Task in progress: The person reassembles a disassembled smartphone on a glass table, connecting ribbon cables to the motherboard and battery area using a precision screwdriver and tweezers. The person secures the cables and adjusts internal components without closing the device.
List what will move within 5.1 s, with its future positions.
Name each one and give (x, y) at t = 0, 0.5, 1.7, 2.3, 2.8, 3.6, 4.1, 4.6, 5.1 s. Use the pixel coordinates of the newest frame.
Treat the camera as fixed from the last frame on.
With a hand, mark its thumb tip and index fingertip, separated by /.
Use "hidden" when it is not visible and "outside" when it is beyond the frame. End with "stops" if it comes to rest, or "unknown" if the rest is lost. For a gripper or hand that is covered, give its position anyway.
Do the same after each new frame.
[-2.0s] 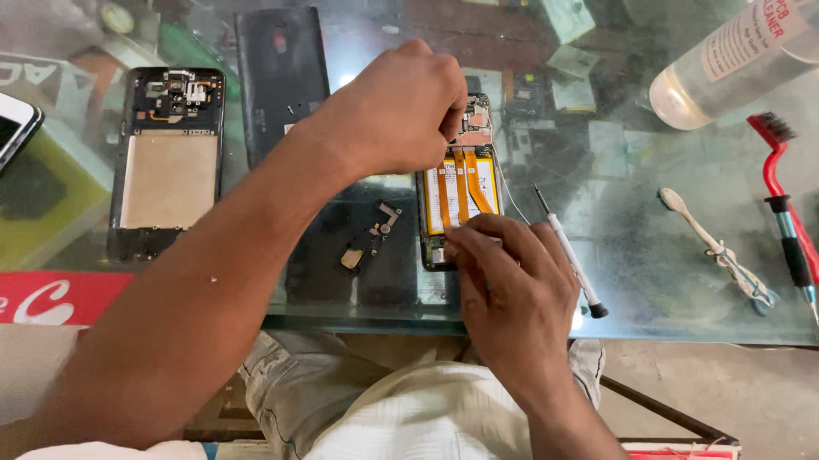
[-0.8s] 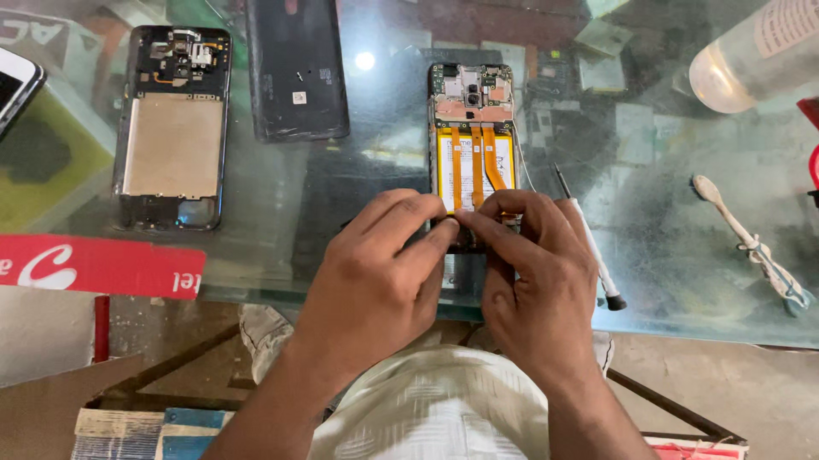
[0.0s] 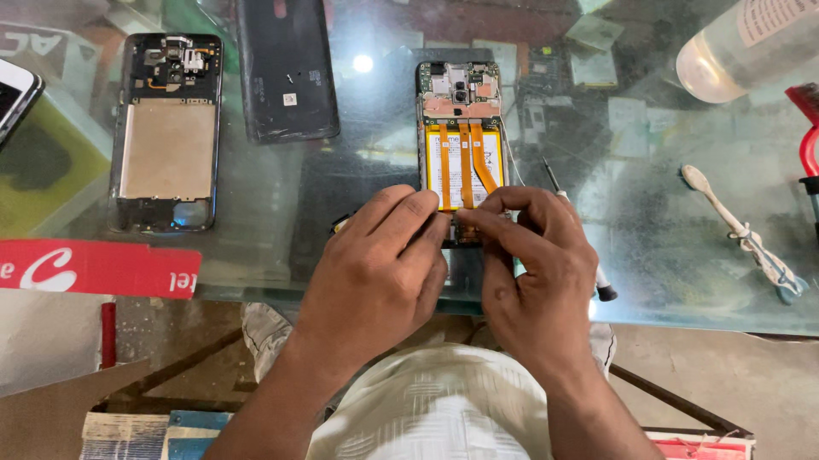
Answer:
white precision screwdriver: (575, 222) (575, 222) (575, 222) (575, 222) (575, 222) (575, 222) (575, 222) (608, 198) (600, 193)
left hand: (435, 253)/(440, 220) (434, 244)/(437, 216) (451, 258)/(455, 221) (452, 248)/(455, 222) (452, 206)/(443, 158) (480, 216)/(475, 161) (326, 206)/(324, 188) (331, 208)/(321, 191) (428, 142)/(443, 19)
right hand: (501, 249)/(466, 212) (498, 255)/(460, 216) (553, 241)/(546, 237) (549, 240)/(540, 232) (559, 257)/(548, 267) (553, 259)/(546, 268) (598, 261)/(621, 231) (618, 210)/(634, 207) (609, 214)/(621, 182)

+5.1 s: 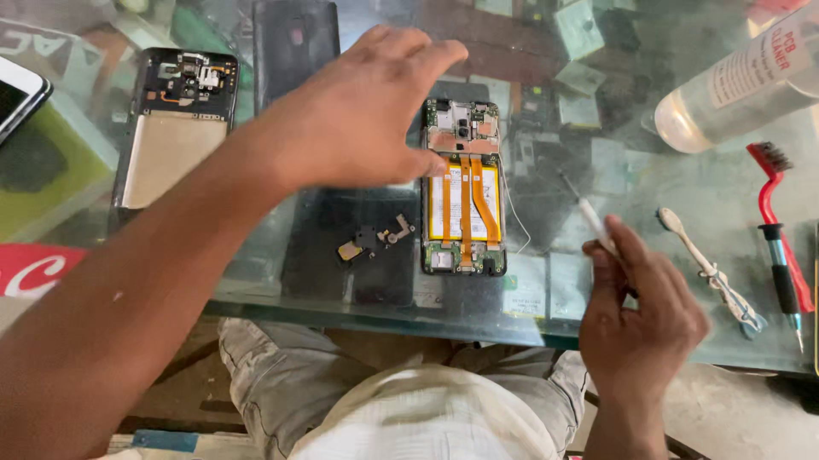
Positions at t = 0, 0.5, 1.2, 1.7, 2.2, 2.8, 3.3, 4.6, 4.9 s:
white precision screwdriver: (598, 227) (542, 228) (663, 238) (590, 225) (572, 208) stops
thin white antenna cable: (514, 212) (514, 212) (514, 212) (514, 212) (514, 212) (514, 212) (514, 212) (507, 234) (506, 234)
left hand: (433, 166)/(457, 49) (446, 176)/(477, 77) (449, 173)/(473, 92) (517, 308)/(501, 305) (538, 293)/(508, 293) (530, 278)/(509, 301) (518, 282)/(504, 304) (500, 290)/(482, 304) (494, 288)/(479, 304)
right hand: (603, 246)/(616, 218) (576, 268)/(560, 235) (654, 251)/(665, 246) (599, 242)/(605, 228) (588, 250)/(597, 228) (583, 257)/(593, 237) (579, 262)/(588, 237) (523, 278)/(522, 237) (522, 278)/(521, 237)

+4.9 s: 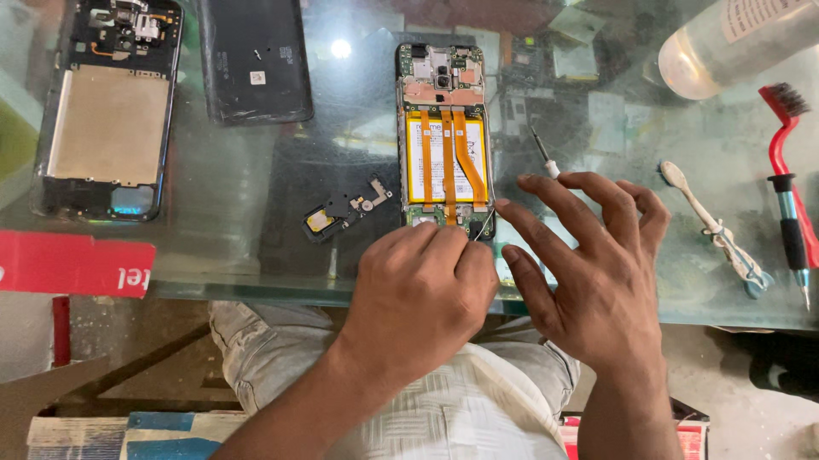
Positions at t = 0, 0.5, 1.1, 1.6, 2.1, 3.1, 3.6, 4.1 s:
left hand: (476, 261)/(459, 279) (471, 253)/(453, 273) (468, 254)/(450, 276) (442, 261)/(438, 244) (451, 246)/(439, 247) (424, 226)/(430, 209) (448, 165)/(485, 162) (438, 187)/(496, 214)

